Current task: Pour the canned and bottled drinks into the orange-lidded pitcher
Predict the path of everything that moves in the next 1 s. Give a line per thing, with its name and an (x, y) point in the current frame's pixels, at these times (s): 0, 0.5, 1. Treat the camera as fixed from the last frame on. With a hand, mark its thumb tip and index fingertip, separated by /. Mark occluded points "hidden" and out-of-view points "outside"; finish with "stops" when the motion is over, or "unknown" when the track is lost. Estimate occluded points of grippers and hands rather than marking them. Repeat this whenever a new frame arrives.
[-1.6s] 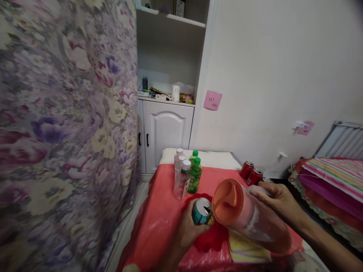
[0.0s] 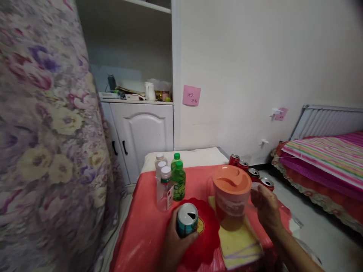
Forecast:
right hand: (258, 186)/(259, 199) (265, 193)/(260, 205) (274, 225)/(271, 225)

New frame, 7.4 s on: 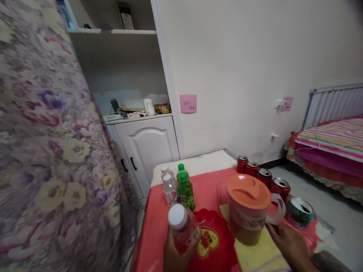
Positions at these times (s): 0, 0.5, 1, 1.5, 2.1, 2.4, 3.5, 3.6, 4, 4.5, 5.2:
clear bottle with red and green label: (185, 229) (195, 231) (207, 233) (213, 238) (213, 239) (213, 239) (215, 241) (215, 241) (214, 240) (201, 233) (199, 229)
white bottle cap: (177, 215) (198, 215) (225, 231) (239, 244) (237, 247) (238, 249) (242, 251) (241, 252) (246, 253) (266, 252) (275, 230)
left hand: (195, 234)/(182, 222) (204, 238)/(191, 220) (202, 240)/(195, 219) (199, 244)/(199, 223) (198, 248)/(200, 223) (199, 248)/(200, 224) (199, 249)/(202, 224) (200, 249)/(202, 224) (198, 251)/(200, 223) (203, 240)/(192, 218) (206, 237)/(194, 218)
right hand: (267, 223)/(271, 232) (276, 229)/(275, 237) unknown

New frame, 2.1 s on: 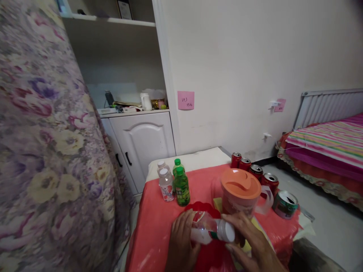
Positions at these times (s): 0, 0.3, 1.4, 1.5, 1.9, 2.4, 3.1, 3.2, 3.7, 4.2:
clear bottle with red and green label: (206, 228) (206, 228) (208, 229) (208, 229) (207, 229) (195, 223) (193, 220) stops
white bottle cap: (228, 232) (229, 234) (232, 236) (232, 237) (236, 237) (254, 238) (262, 220) (262, 219) (264, 222) (264, 222)
left hand: (192, 238)/(194, 214) (192, 238)/(194, 215) (193, 239)/(196, 215) (193, 238)/(196, 215) (192, 240)/(194, 215) (197, 230)/(187, 210) (200, 226)/(188, 210) (200, 226)/(189, 210) (198, 227)/(188, 210) (198, 230)/(188, 211)
right hand: (231, 242)/(224, 219) (232, 239)/(223, 221) (231, 243)/(225, 225) (232, 243)/(224, 225) (234, 242)/(227, 225) (251, 244)/(245, 228) (261, 220)/(263, 218) (261, 221)/(262, 219) (272, 218)/(268, 213) (269, 196)/(261, 199)

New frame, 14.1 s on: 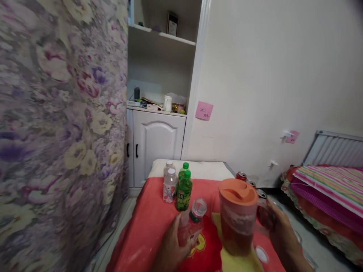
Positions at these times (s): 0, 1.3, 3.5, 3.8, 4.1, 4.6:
orange-lidded pitcher: hidden (253, 232) (257, 222) (259, 223) (260, 221) (262, 220)
clear bottle with red and green label: (191, 224) (198, 231) stops
left hand: (192, 236)/(187, 213) (202, 246)/(196, 220) (204, 246)/(199, 221) stops

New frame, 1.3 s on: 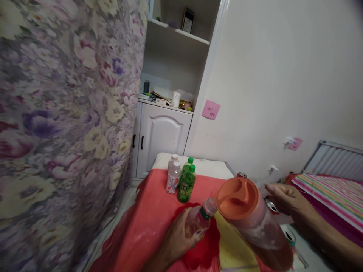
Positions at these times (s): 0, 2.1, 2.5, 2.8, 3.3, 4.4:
orange-lidded pitcher: (254, 221) (258, 213) (260, 213) (261, 212) (263, 211) (264, 211)
right hand: (265, 184)/(279, 201) (261, 177)/(278, 194) (263, 176)/(280, 192) (263, 175)/(280, 191) stops

